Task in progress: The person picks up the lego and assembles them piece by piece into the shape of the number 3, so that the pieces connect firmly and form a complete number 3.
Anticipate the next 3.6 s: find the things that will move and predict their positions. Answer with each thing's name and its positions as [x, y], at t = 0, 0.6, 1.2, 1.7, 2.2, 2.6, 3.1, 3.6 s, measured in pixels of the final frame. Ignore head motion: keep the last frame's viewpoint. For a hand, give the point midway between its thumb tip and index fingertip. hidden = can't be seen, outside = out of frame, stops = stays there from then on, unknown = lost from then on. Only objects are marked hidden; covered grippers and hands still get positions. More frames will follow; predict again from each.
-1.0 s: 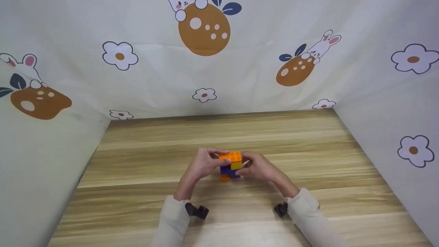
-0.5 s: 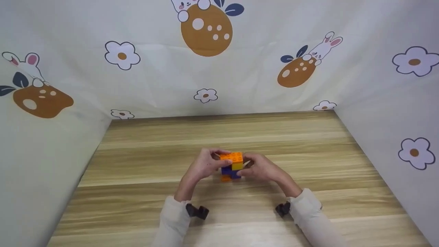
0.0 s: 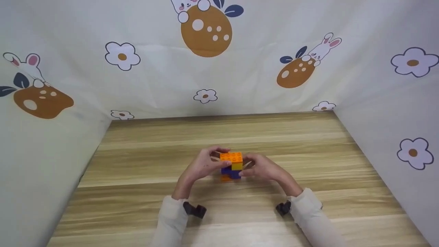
orange, yellow and blue lego assembly: [232, 167] [231, 165] [234, 153] [233, 144] [232, 145] [232, 148] stops
left hand: [228, 158] [224, 154] [220, 148] [220, 149] [220, 153] [221, 156] stops
right hand: [236, 171] [235, 172] [236, 159] [236, 150] [234, 150] [234, 155] stops

